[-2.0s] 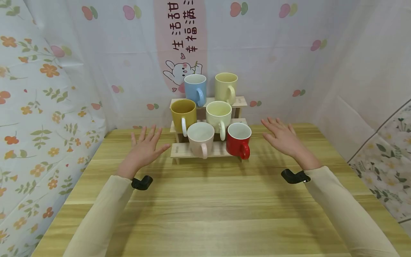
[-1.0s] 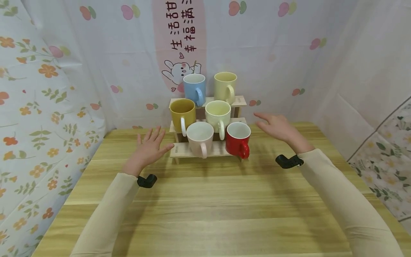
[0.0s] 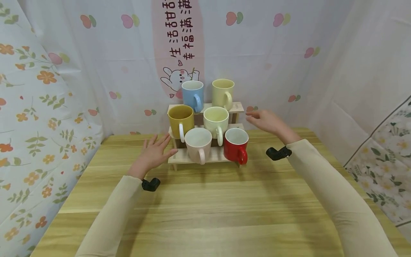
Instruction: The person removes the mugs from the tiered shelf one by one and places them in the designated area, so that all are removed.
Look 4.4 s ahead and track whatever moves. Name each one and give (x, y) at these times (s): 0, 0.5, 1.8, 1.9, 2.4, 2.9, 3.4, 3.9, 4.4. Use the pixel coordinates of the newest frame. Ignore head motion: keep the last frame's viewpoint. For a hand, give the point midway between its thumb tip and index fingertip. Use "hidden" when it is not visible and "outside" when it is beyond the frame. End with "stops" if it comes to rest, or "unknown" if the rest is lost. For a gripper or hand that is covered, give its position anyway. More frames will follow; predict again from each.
light yellow mug: (222, 94) (222, 94) (222, 94) (222, 94) (223, 93) (224, 94) (230, 94) (244, 95) (258, 98)
right hand: (249, 115) (245, 109) (231, 102) (230, 102) (231, 102) (233, 101) (239, 101) (254, 101) (266, 105)

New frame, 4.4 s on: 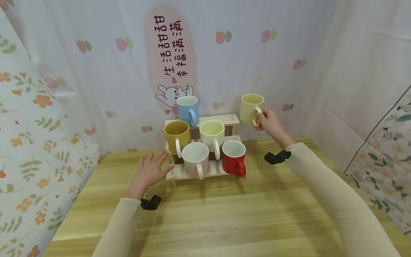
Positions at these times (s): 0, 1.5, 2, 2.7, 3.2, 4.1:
light yellow mug: (251, 109) (246, 134) stops
right hand: (260, 116) (253, 144) (253, 146) (255, 144) (258, 135) (250, 124)

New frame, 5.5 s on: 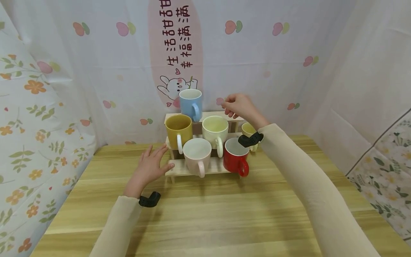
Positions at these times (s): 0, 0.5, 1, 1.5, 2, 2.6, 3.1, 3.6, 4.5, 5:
light blue mug: (191, 104) (191, 104) (191, 104) (190, 104) (190, 104) (191, 104) (195, 98) (207, 92) (243, 92) (264, 97)
right hand: (224, 107) (214, 107) (203, 109) (197, 113) (196, 114) (198, 112) (201, 106) (214, 101) (251, 101) (272, 107)

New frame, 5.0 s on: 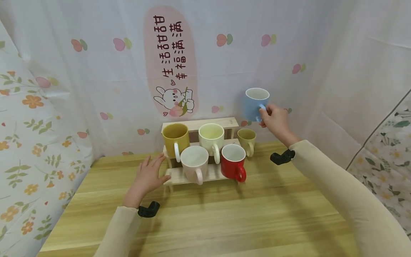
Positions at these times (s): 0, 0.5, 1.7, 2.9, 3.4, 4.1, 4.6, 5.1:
light blue mug: (256, 104) (268, 115) (265, 138) stops
right hand: (264, 113) (275, 124) (274, 146) (281, 142) (277, 134) (260, 137) (247, 141) (229, 147)

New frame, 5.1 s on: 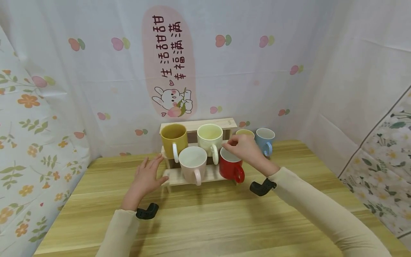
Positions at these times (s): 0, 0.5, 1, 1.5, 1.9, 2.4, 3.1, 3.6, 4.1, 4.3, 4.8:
pale cream mug: (210, 138) (210, 138) (209, 138) (211, 134) (226, 126) (257, 129) (264, 146) (260, 153) (256, 156) stops
right hand: (228, 148) (215, 154) (217, 152) (221, 146) (236, 139) (268, 143) (273, 158) (269, 166) (263, 167) (259, 168) (249, 168)

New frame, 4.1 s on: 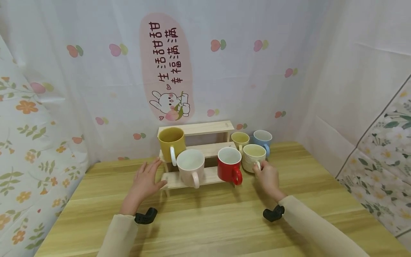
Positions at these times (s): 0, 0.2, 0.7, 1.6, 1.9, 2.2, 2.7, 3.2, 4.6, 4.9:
right hand: (260, 169) (256, 169) (247, 170) (251, 166) (248, 168) (244, 167) (234, 160) (214, 153) (175, 154) (173, 158)

